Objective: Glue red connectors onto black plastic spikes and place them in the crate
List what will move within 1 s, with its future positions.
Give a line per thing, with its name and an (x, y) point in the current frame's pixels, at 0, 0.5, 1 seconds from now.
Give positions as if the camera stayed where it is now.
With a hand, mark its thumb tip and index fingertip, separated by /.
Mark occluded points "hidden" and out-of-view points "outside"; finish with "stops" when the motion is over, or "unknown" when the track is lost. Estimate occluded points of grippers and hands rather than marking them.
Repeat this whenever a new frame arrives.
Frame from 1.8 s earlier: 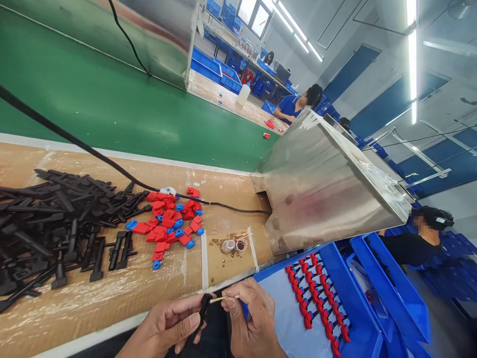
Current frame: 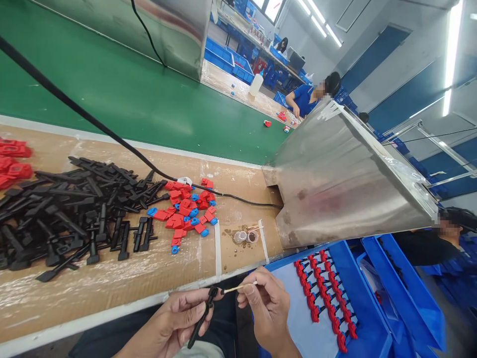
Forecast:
wooden cotton swab: (238, 287) (228, 291) (225, 289)
right hand: (245, 285)/(237, 294) (237, 295)/(227, 300) (234, 287)/(226, 293)

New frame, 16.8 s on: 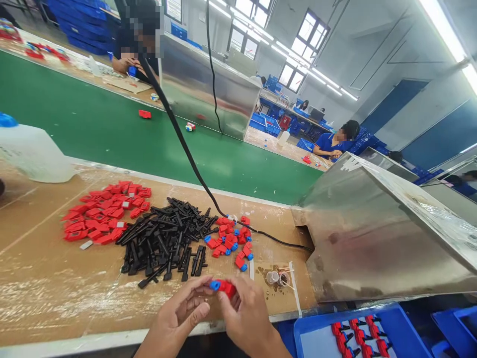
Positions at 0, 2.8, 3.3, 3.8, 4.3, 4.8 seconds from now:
wooden cotton swab: hidden (291, 280) (291, 284) (294, 281) (297, 280) (289, 306)
red connector with blue tip: (223, 287) (229, 270) stops
black plastic spike: hidden hidden (257, 300) (258, 296) (263, 290) (269, 290)
right hand: (224, 291)/(220, 284) (297, 277)/(291, 284) (294, 284)/(287, 282) (301, 280)/(292, 280) (304, 278)/(300, 278) (302, 307)/(291, 305)

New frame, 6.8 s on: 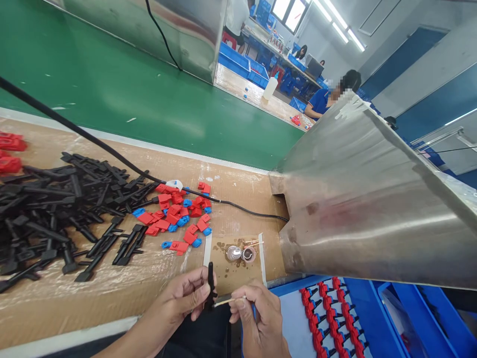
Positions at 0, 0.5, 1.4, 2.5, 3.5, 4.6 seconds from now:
wooden cotton swab: (230, 300) (217, 312) (218, 315) hidden hidden hidden
red connector with blue tip: (176, 247) (176, 247) (176, 247) (176, 247) (164, 271) (131, 319)
black plastic spike: (210, 287) (211, 286) (209, 288) (124, 305) (60, 310) (91, 311)
left hand: (216, 283)/(214, 296) (215, 281)/(213, 293) (211, 285)/(215, 293) (115, 305)/(142, 289) (37, 315)/(98, 286) (74, 307)/(108, 310)
right hand: (239, 302)/(229, 308) (228, 324)/(214, 333) (233, 324)/(222, 322) (203, 264)/(198, 251) (169, 274)/(163, 260) (120, 322)/(119, 313)

